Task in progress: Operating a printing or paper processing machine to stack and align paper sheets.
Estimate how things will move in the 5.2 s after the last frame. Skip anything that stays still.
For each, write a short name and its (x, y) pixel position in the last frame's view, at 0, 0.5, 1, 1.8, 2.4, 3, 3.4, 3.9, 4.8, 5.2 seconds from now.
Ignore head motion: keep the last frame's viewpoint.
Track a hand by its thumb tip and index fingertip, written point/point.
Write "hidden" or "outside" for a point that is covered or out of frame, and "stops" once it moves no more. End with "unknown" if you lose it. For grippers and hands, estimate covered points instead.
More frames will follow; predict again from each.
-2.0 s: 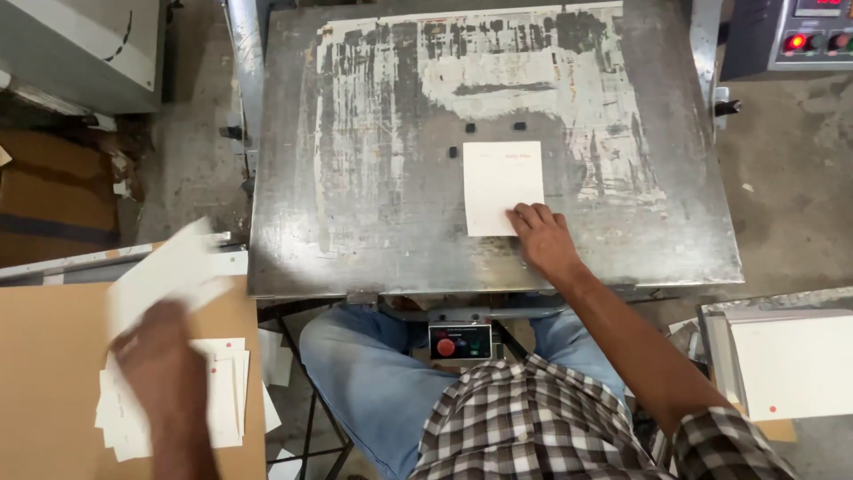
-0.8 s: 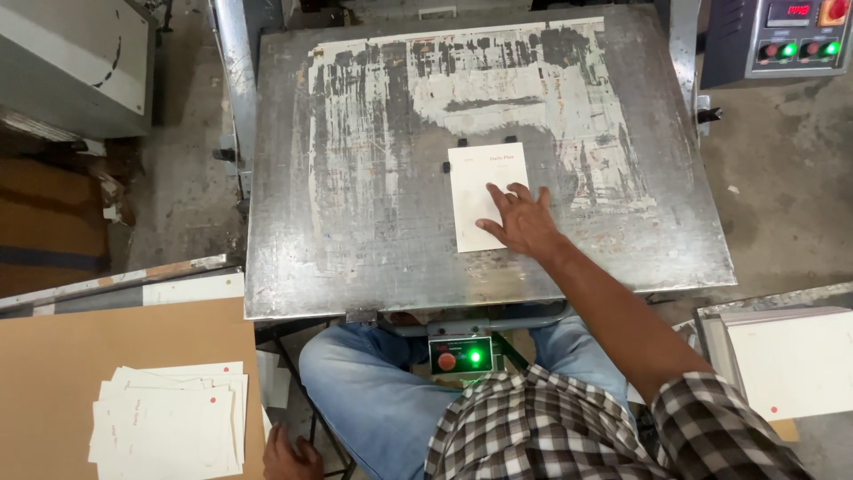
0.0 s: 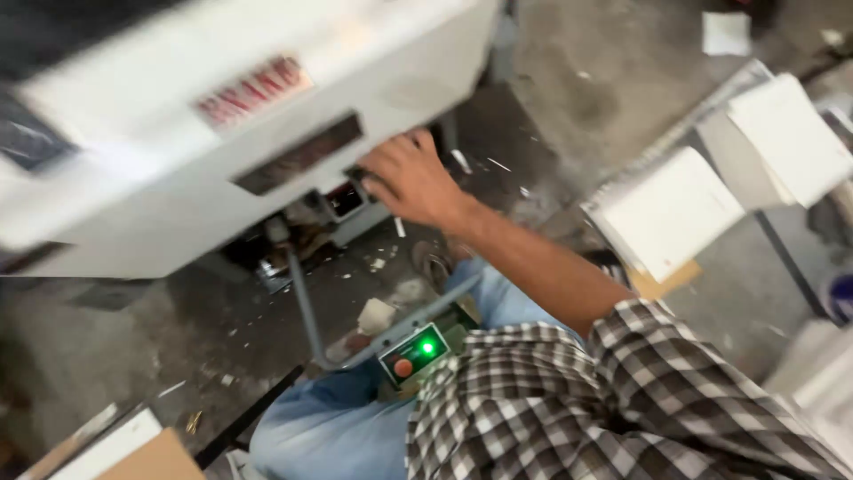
white printed paper sheet: hidden hidden hidden (342, 203) (220, 340) outside outside outside stops
white printed paper sheet: (670, 213) (681, 205) (685, 204) (707, 173) (391, 201) (353, 198) (353, 207) (352, 199) hidden hidden
right hand: (370, 187)/(363, 160) (630, 259)/(672, 215) (653, 260)/(661, 224) (708, 212)/(700, 206) (427, 239)/(411, 214) (405, 228)/(377, 212) (392, 249)/(374, 213) (348, 220)/(349, 178) (565, 236)/(572, 209) (640, 257)/(661, 223)

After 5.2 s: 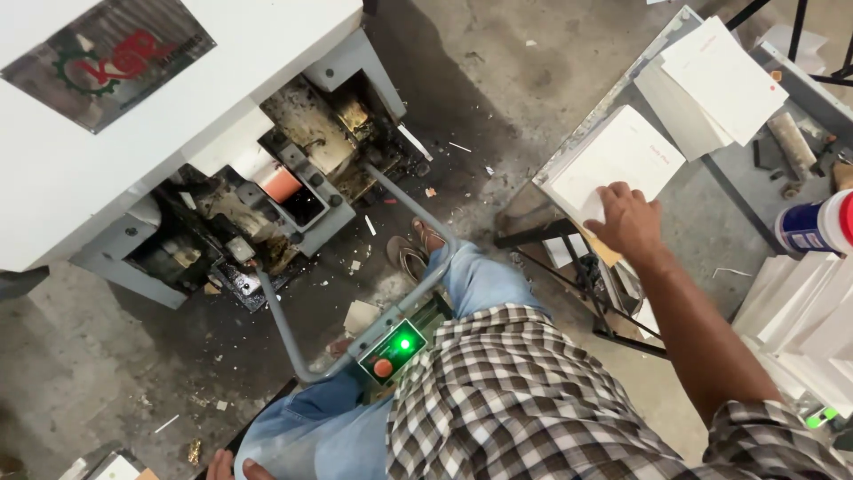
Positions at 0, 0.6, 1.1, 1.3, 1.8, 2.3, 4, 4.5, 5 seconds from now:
white printed paper sheet: hidden hidden (251, 223) (272, 230) (240, 313) outside hidden hidden hidden
white printed paper sheet: (618, 168) (619, 164) (632, 146) (603, 111) (317, 208) (281, 221) hidden hidden hidden
white printed paper sheet: hidden hidden (607, 182) (607, 182) (607, 182) (607, 182) (607, 182) (612, 165) (616, 169)
left hand: (241, 458)/(225, 454) (262, 405)/(247, 392) (326, 252)/(287, 231) (330, 263)/(316, 241) (283, 346)/(284, 326) outside unknown
right hand: (586, 227)/(602, 190) (596, 224)/(600, 191) (635, 185)/(625, 175) (623, 146)/(617, 148) (372, 235)/(343, 218) (345, 251)/(310, 230) (513, 202)/(519, 169) (581, 228)/(599, 187) (600, 224)/(601, 194)

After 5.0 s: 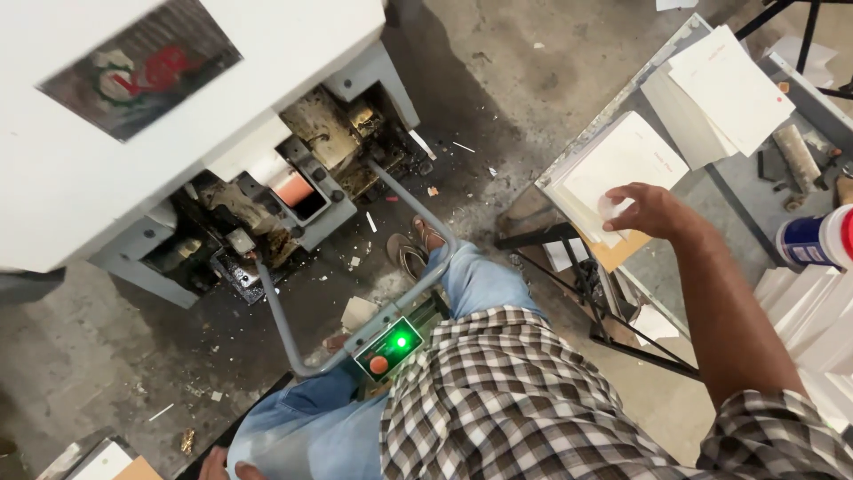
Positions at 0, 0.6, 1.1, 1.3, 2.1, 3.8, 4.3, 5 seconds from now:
white printed paper sheet: hidden (247, 174) (288, 212) (252, 282) outside hidden hidden hidden
white printed paper sheet: (624, 171) (634, 154) (544, 94) (348, 188) (295, 212) hidden hidden hidden
white printed paper sheet: hidden (606, 184) (606, 184) (606, 184) (606, 184) (606, 184) (634, 164) (646, 165)
left hand: (236, 455)/(220, 446) (310, 246)/(290, 228) (321, 251)/(319, 234) (265, 312)/(261, 288) outside unknown
right hand: (607, 226)/(608, 195) (631, 199)/(625, 190) (565, 131)/(567, 124) (406, 207)/(377, 192) (353, 237)/(323, 222) (504, 218)/(508, 193) (605, 227)/(621, 192) (624, 222)/(623, 200)

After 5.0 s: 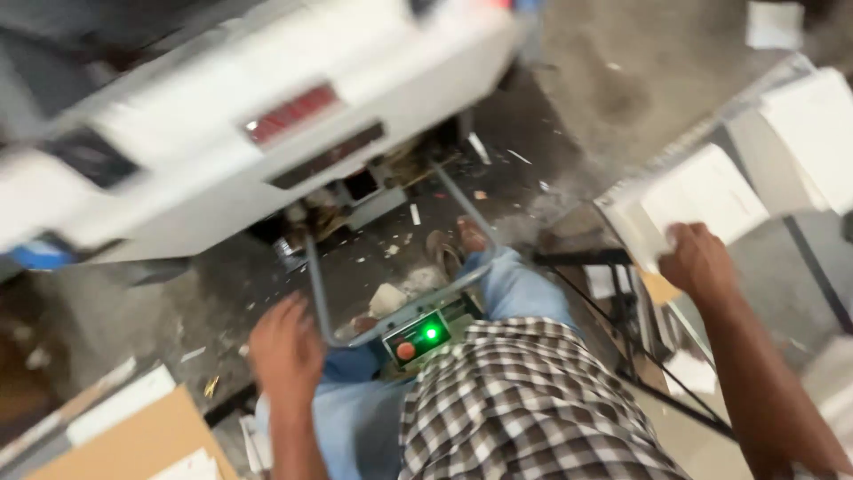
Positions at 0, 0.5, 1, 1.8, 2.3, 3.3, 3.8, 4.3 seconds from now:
white printed paper sheet: hidden (332, 195) (284, 257) outside outside stops
white printed paper sheet: (702, 200) (741, 166) (436, 141) (371, 179) (368, 165) hidden hidden hidden
white printed paper sheet: hidden (659, 214) (659, 214) (659, 214) (659, 214) (659, 214) (661, 194) (653, 202)
left hand: (305, 325)/(300, 305) (386, 238)/(366, 212) (314, 278)/(316, 257) outside outside (311, 469)/(301, 456) unknown
right hand: (666, 255)/(670, 232) (733, 200)/(729, 201) (479, 180)/(466, 161) (405, 217)/(376, 200) (375, 209)/(373, 171) (357, 214)/(348, 191) (613, 251)/(649, 213) (623, 254)/(634, 224)

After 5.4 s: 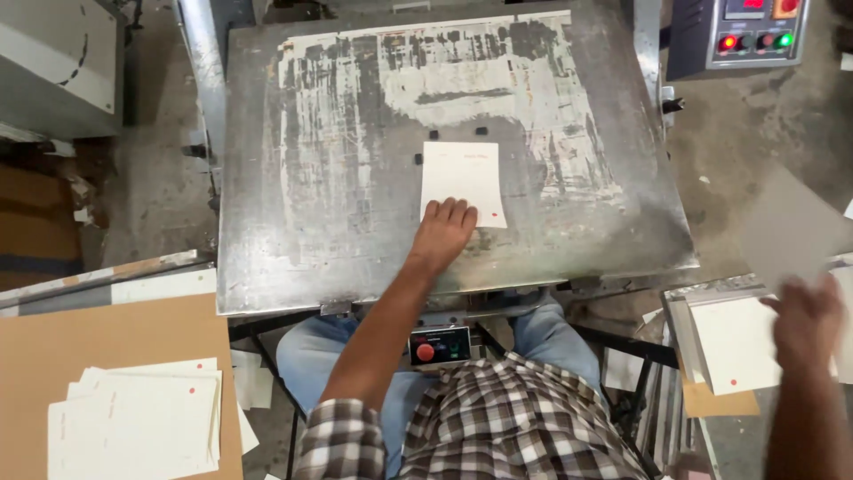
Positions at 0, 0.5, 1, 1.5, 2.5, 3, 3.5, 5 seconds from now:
white printed paper sheet: (462, 184) (177, 258) (144, 437) (149, 433) hidden hidden hidden (176, 417)
white printed paper sheet: (793, 229) (489, 195) (458, 179) (459, 177) hidden hidden hidden (343, 194)
white printed paper sheet: (746, 344) (746, 344) (746, 344) (746, 344) (746, 344) (777, 331) (772, 327) (517, 204)
left hand: (460, 226)/(468, 210) (182, 317)/(183, 287) (205, 427)/(194, 414) (215, 417)/(183, 407) unknown
right hand: (792, 281)/(784, 278) (513, 250)/(500, 221) (498, 229)/(477, 204) (498, 221)/(478, 203) (468, 161)/(469, 131) (687, 352)/(757, 332) (715, 361)/(738, 333) (548, 257)/(528, 226)

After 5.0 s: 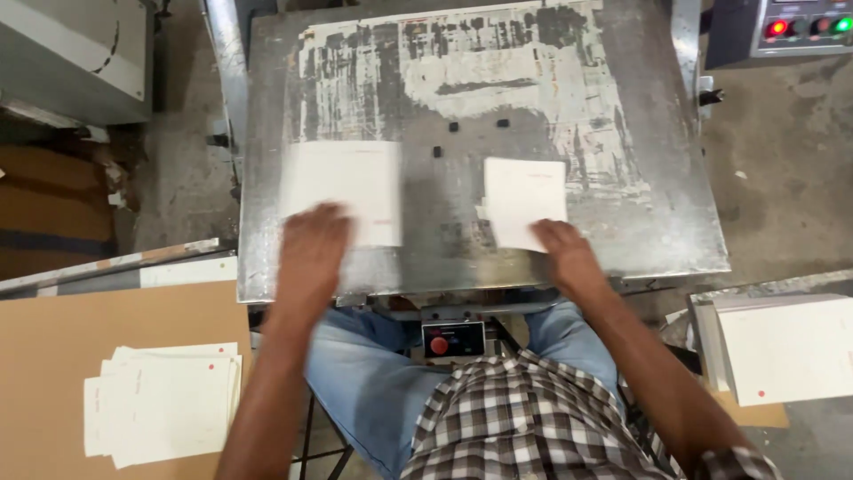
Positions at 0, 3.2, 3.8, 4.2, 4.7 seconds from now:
white printed paper sheet: (341, 193) hidden (167, 417) stops
white printed paper sheet: (525, 204) hidden (494, 169) (486, 183) (133, 291)
white printed paper sheet: (789, 353) (815, 354) (823, 355) (797, 269) (501, 194)
left hand: (324, 246)/(345, 219) (314, 319)/(311, 302) (504, 228)/(496, 189) (482, 228)/(491, 211) (167, 356)/(174, 339)
right hand: (554, 260)/(535, 227) (733, 380)/(766, 346) (774, 384)/(771, 359) (779, 297)/(774, 291) (526, 244)/(506, 219)

